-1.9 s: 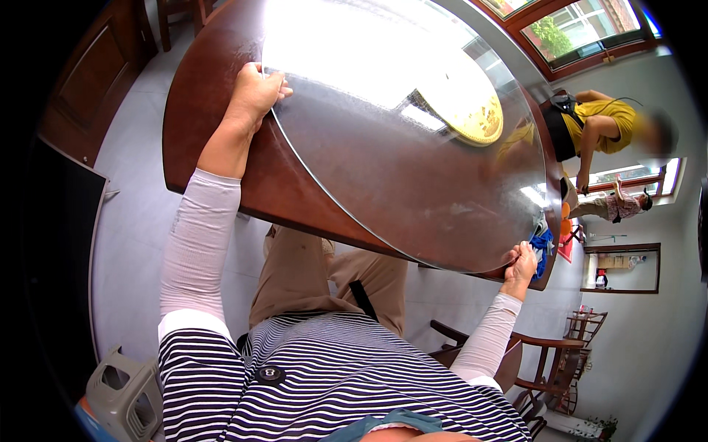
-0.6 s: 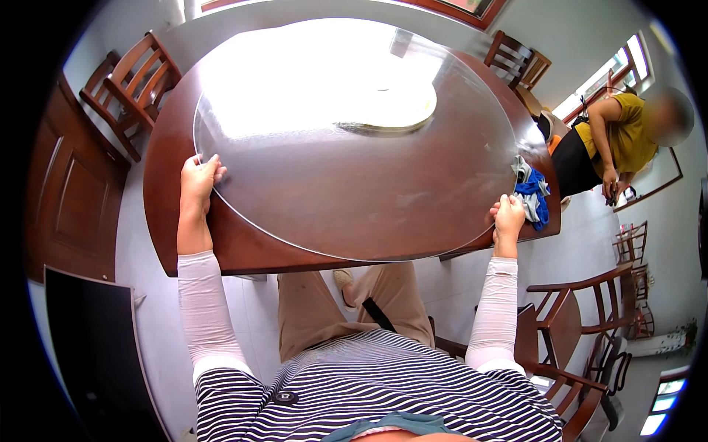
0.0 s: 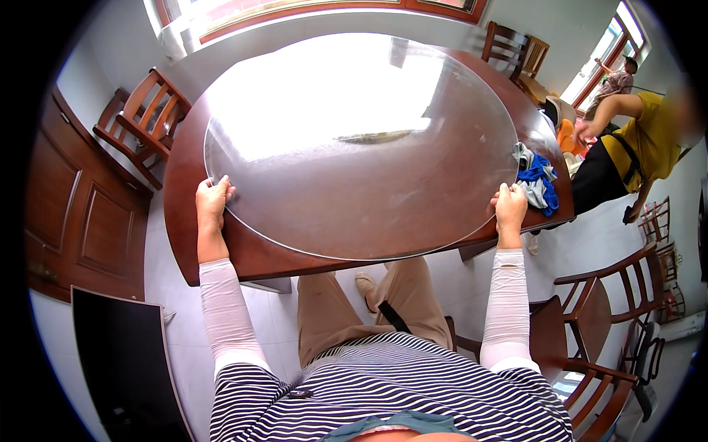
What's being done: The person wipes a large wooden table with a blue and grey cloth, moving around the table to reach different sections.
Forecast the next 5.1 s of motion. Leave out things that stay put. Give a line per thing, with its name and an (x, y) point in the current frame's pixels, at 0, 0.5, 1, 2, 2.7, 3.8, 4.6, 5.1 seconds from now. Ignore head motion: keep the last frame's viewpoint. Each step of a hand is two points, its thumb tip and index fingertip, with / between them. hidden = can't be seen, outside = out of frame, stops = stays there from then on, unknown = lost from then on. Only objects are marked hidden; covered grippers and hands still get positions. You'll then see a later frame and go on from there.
left hand: (226, 176)/(218, 176) (222, 175)/(218, 177) (222, 174)/(221, 178) (212, 173)/(213, 172) (213, 175)/(211, 171) (212, 196)/(206, 194) (225, 205)/(220, 208) (218, 204)/(200, 200)
right hand: (504, 183)/(507, 181) (502, 184)/(508, 181) (503, 184)/(508, 182) (507, 184)/(513, 175) (509, 187)/(513, 180) (513, 200)/(520, 190) (507, 214)/(518, 206) (513, 212)/(530, 193)

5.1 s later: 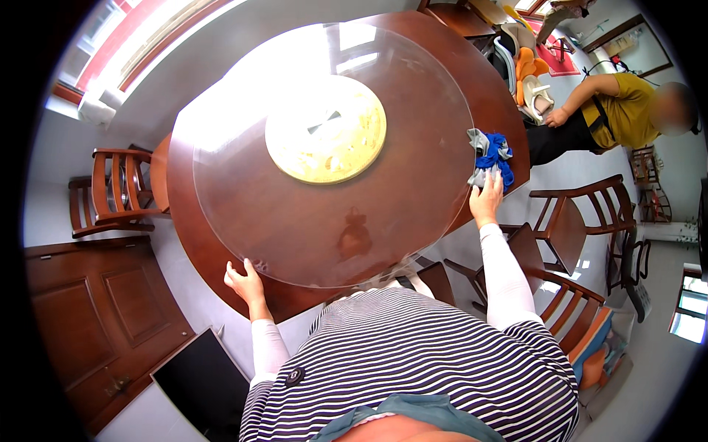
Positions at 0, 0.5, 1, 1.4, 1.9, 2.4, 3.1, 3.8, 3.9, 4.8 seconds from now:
blue and grey cloth: (490, 158) (482, 135) (474, 127) (477, 154) (467, 199) (472, 195) (435, 235) stops
left hand: (245, 260)/(228, 261) (343, 226)/(319, 202) (346, 225)/(319, 202) (338, 229)/(312, 204) (353, 219)/(323, 197) (333, 249)/(321, 218) (322, 253)/(314, 224) (353, 248)/(341, 215) (314, 243)/(296, 215) (305, 256)/(286, 226)
right hand: (474, 188)/(488, 170) (474, 150)/(480, 136) (467, 133)/(470, 129) (472, 160)/(471, 153) (454, 209)/(461, 200) (462, 197)/(464, 190) (431, 235)/(435, 229) (431, 237)/(437, 232) (433, 235)/(438, 231) (422, 237)/(428, 233)

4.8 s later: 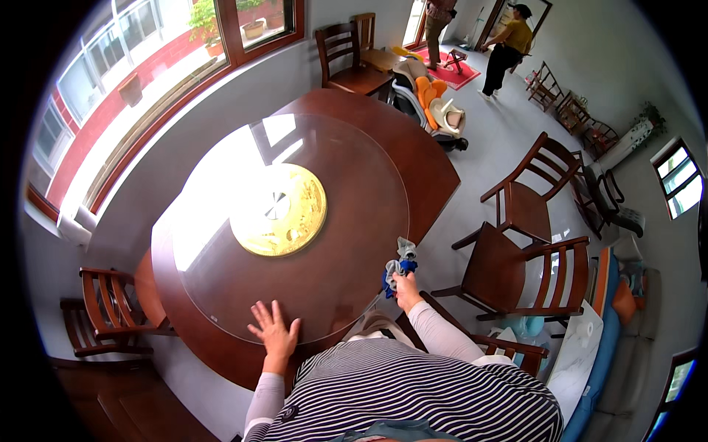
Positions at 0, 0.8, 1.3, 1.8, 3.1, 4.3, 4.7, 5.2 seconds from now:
left hand: (298, 323)/(272, 303) (340, 325)/(316, 306) (327, 329)/(289, 311) (287, 339)/(256, 316) (305, 337)/(266, 314) (304, 331)/(270, 314) (305, 331)/(277, 311) (315, 326)/(279, 311)

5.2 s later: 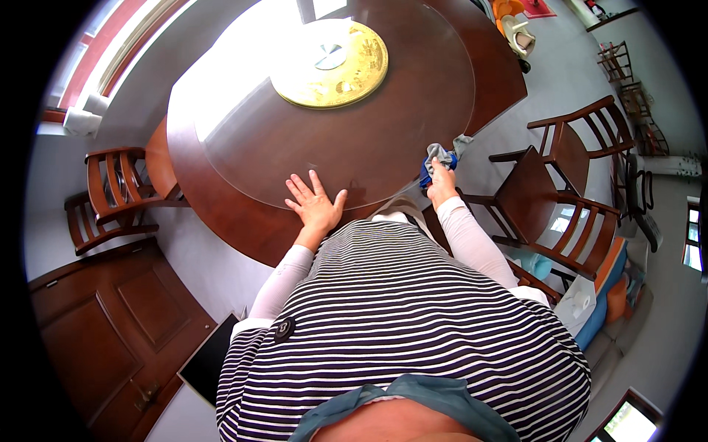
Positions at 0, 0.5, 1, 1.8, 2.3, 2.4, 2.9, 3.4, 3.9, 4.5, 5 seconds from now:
blue and grey cloth: (440, 162) (442, 159) (435, 165) (438, 165) (443, 160) (446, 156) (431, 170) (452, 150) (427, 172) (438, 188) (414, 130)
left hand: (346, 193)/(308, 171) (328, 200)/(307, 171) (347, 201)/(312, 176) (321, 191)/(287, 168) (352, 207)/(321, 169) (328, 206)/(290, 175) (367, 208)/(322, 182) (329, 207)/(306, 168) (370, 198)/(338, 167) (309, 194)/(282, 174) (325, 205)/(301, 182)
right hand: (434, 155)/(437, 157) (440, 150)/(441, 153) (432, 157)/(433, 158) (434, 158)/(436, 158) (442, 152)/(442, 151) (445, 148)/(445, 148) (427, 162)/(429, 163) (449, 141)/(450, 143) (422, 165)/(424, 166) (446, 177)/(441, 169) (406, 157)/(417, 146)

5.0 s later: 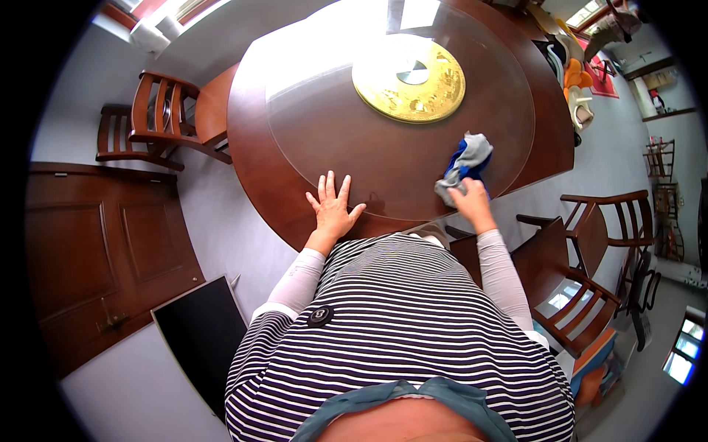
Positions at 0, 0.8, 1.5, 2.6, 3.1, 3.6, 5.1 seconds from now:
blue and grey cloth: (466, 167) (464, 171) (354, 182) (312, 209) (278, 164) (342, 209) (283, 158)
left hand: (362, 207)/(347, 177) (308, 201)/(294, 189) (283, 210)/(283, 207) (279, 303)/(280, 301) (278, 282)/(279, 278) (272, 276)/(272, 272) (257, 293)/(259, 291)
right hand: (451, 189)/(464, 183) (450, 191)/(472, 170) (366, 210)/(357, 192) (326, 244)/(315, 217) (278, 190)/(277, 165) (345, 241)/(343, 215) (273, 186)/(275, 159)

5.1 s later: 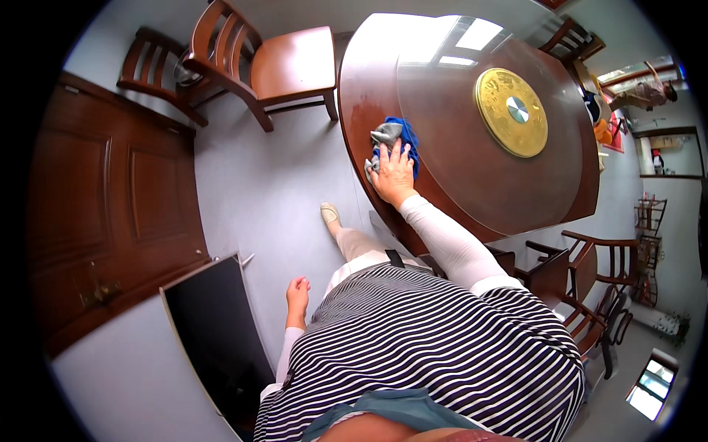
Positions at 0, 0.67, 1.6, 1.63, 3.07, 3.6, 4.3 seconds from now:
blue and grey cloth: (393, 145) (379, 90) (384, 67) (383, 72) (376, 80) (400, 29) (384, 75)
left hand: (304, 280)/(304, 277) (237, 234)/(239, 235) (269, 84)/(273, 83) (264, 93)/(267, 91) (284, 84)/(285, 86) (288, 84)/(290, 86) (358, 90)/(377, 74)
right hand: (371, 170)/(384, 142) (354, 117)/(368, 92) (356, 81)/(375, 66) (352, 88)/(372, 72) (340, 90)/(363, 75) (374, 34)/(397, 28) (363, 117)/(381, 113)

